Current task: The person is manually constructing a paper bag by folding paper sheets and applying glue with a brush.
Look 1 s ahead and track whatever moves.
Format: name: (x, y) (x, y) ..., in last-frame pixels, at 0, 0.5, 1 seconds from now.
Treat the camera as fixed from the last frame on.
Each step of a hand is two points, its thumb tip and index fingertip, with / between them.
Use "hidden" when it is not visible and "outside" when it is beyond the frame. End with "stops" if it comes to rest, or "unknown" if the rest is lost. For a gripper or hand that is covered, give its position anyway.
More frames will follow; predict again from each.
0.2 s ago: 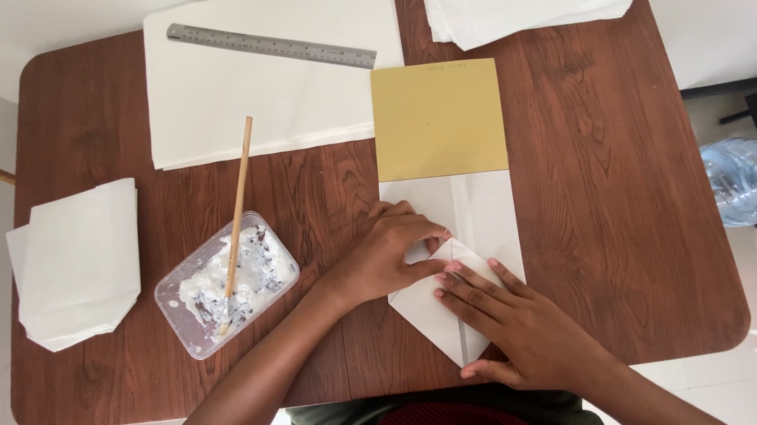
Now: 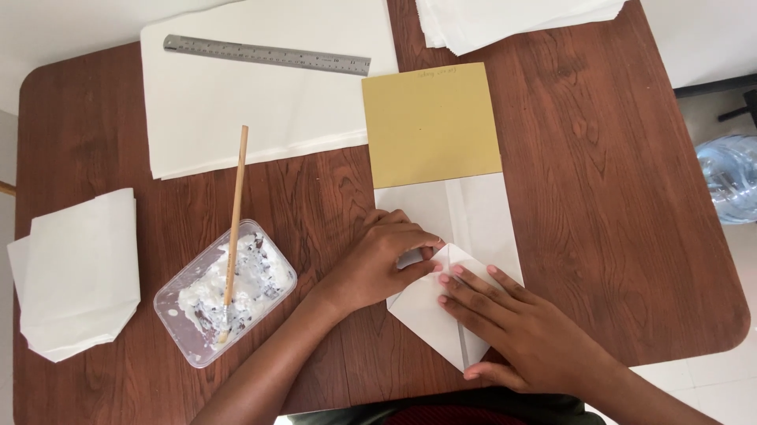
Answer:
left hand: (436, 265)/(442, 253) (432, 282)/(430, 268) (436, 281)/(429, 272)
right hand: (460, 373)/(441, 298) (464, 386)/(443, 308) (480, 284)/(471, 255)

